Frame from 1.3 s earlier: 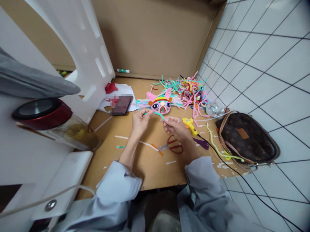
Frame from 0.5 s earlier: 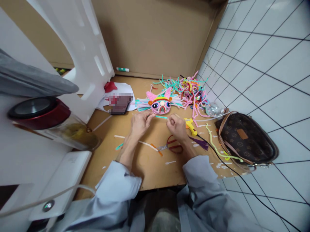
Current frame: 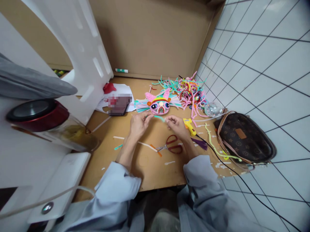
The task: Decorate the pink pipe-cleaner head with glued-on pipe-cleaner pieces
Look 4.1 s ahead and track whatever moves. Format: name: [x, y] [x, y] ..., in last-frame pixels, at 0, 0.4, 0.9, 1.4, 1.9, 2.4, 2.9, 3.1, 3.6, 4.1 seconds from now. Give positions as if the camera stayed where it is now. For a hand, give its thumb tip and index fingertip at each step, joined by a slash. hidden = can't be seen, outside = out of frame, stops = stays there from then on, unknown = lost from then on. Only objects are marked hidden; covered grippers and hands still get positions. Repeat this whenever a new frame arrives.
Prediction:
left hand: [153, 115]/[154, 116] [151, 113]/[151, 115] [153, 114]/[153, 116] [151, 114]/[150, 117] [154, 117]/[150, 121] [153, 116]/[149, 120] [153, 116]/[149, 120] [152, 115]/[148, 120] [154, 117]/[150, 121] [154, 116]/[153, 117]
right hand: [165, 120]/[165, 122] [163, 121]/[164, 123] [163, 121]/[162, 126] [161, 125]/[160, 129] [166, 122]/[163, 125] [166, 122]/[162, 125] [165, 123]/[162, 119] [167, 122]/[164, 116] [166, 121]/[164, 124] [169, 115]/[168, 117]

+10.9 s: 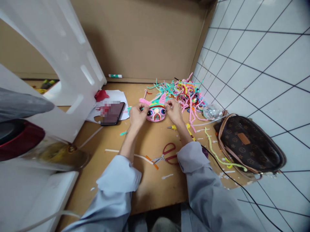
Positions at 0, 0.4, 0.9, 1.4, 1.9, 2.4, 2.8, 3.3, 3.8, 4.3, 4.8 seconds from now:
long teal pipe cleaner: [151, 106] [151, 106] [151, 105] [151, 105] [157, 117] [153, 120] [148, 118] [150, 121] [150, 122] [152, 121] [149, 119]
left hand: [147, 107]/[148, 109] [146, 106]/[146, 110] [145, 104]/[144, 111] [147, 103]/[146, 110] [154, 118]/[150, 125] [151, 121]/[148, 126] [142, 118]/[140, 124] [146, 119]/[141, 126] [146, 119]/[142, 125] [150, 122]/[148, 125] [148, 120]/[144, 124]
right hand: [166, 105]/[165, 106] [162, 106]/[163, 107] [163, 102]/[165, 106] [164, 96]/[167, 103] [173, 111]/[180, 111] [180, 108]/[185, 113] [174, 114]/[172, 111] [164, 119]/[161, 121] [165, 116]/[166, 124] [167, 114]/[165, 123] [163, 121]/[161, 122]

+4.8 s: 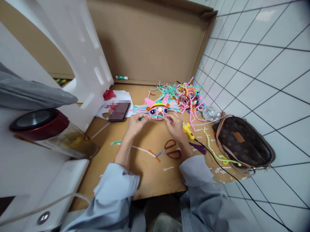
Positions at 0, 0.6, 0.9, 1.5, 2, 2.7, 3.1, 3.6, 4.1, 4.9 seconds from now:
long teal pipe cleaner: [153, 117] [155, 120] [155, 122] [154, 122] [155, 122] [157, 107] stops
left hand: [152, 117]/[148, 121] [154, 121]/[150, 124] [154, 123]/[150, 126] [153, 122]/[149, 125] [155, 122]/[153, 122] [154, 108]/[155, 109] [153, 107]/[154, 108] [153, 108]/[154, 108] stops
right hand: [165, 118]/[163, 120] [169, 118]/[165, 119] [171, 118]/[167, 119] [161, 122]/[157, 123] [164, 123]/[160, 123] [167, 110]/[163, 110] stops

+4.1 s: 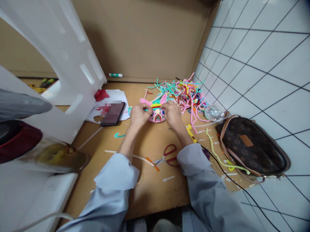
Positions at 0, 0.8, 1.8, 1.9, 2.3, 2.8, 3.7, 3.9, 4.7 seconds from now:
long teal pipe cleaner: [155, 108] [155, 109] [153, 108] [153, 106] [150, 105] [152, 100] [132, 99] [133, 99] [142, 92]
left hand: [150, 110]/[150, 110] [150, 111]/[150, 111] [149, 109]/[151, 108] [149, 108]/[151, 107] [148, 106]/[148, 104] [153, 102]/[151, 99] [147, 91]/[146, 95] [148, 94]/[146, 99] [146, 88]/[143, 94]
right hand: [164, 108]/[158, 109] [165, 109]/[159, 111] [166, 108]/[160, 107] [166, 107]/[160, 106] [165, 104]/[161, 104] [171, 91]/[170, 98] [167, 95]/[169, 96] [165, 95]/[167, 93] [165, 94]/[168, 95]

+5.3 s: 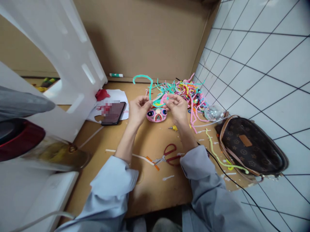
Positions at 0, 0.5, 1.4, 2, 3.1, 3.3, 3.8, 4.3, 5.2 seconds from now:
long teal pipe cleaner: [150, 94] [156, 97] [158, 97] stops
left hand: [153, 102]/[150, 102] [154, 108]/[154, 109] [154, 108]/[156, 107] [153, 107]/[155, 104] [154, 109]/[156, 106] [154, 109]/[157, 107] [154, 108]/[157, 109] [154, 109]/[157, 107] [154, 110]/[156, 102]
right hand: [162, 99]/[167, 98] [162, 106]/[162, 106] [160, 108]/[157, 107] [160, 108]/[157, 106] [161, 109]/[157, 109] [161, 110]/[156, 109] [161, 110]/[156, 111] stops

